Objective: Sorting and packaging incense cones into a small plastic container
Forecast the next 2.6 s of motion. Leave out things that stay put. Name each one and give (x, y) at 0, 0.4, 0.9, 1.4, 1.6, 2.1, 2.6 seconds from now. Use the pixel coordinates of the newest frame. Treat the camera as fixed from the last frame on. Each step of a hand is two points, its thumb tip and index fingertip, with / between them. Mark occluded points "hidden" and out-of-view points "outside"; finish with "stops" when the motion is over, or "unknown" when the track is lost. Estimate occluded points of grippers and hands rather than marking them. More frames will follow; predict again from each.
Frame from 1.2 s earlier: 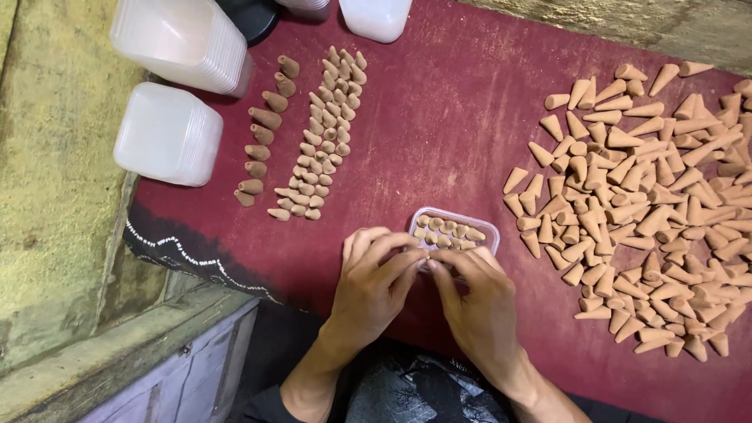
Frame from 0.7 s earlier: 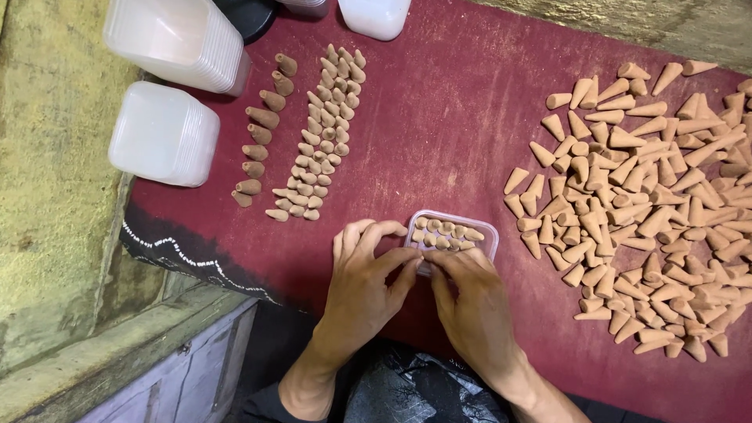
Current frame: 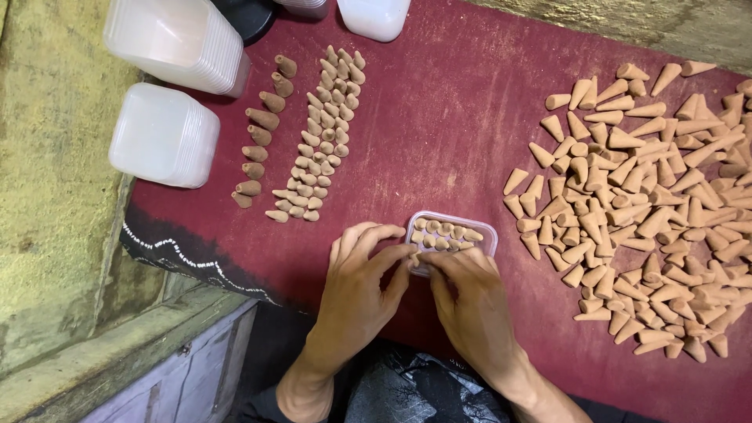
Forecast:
small tan incense cone: (277, 215) (277, 215) (277, 215) (275, 213) (300, 227) (378, 272) (431, 270)
left hand: (412, 261)/(415, 249) (336, 247)/(334, 243) (247, 229)/(241, 223) (249, 223)/(249, 216) (243, 230)/(245, 223) (356, 279)/(361, 274) (427, 269)/(433, 261)
right hand: (430, 270)/(421, 257) (383, 261)/(380, 252) (291, 235)/(286, 227) (260, 217)/(263, 218) (260, 230)/(258, 230) (372, 290)/(375, 277) (439, 269)/(438, 266)

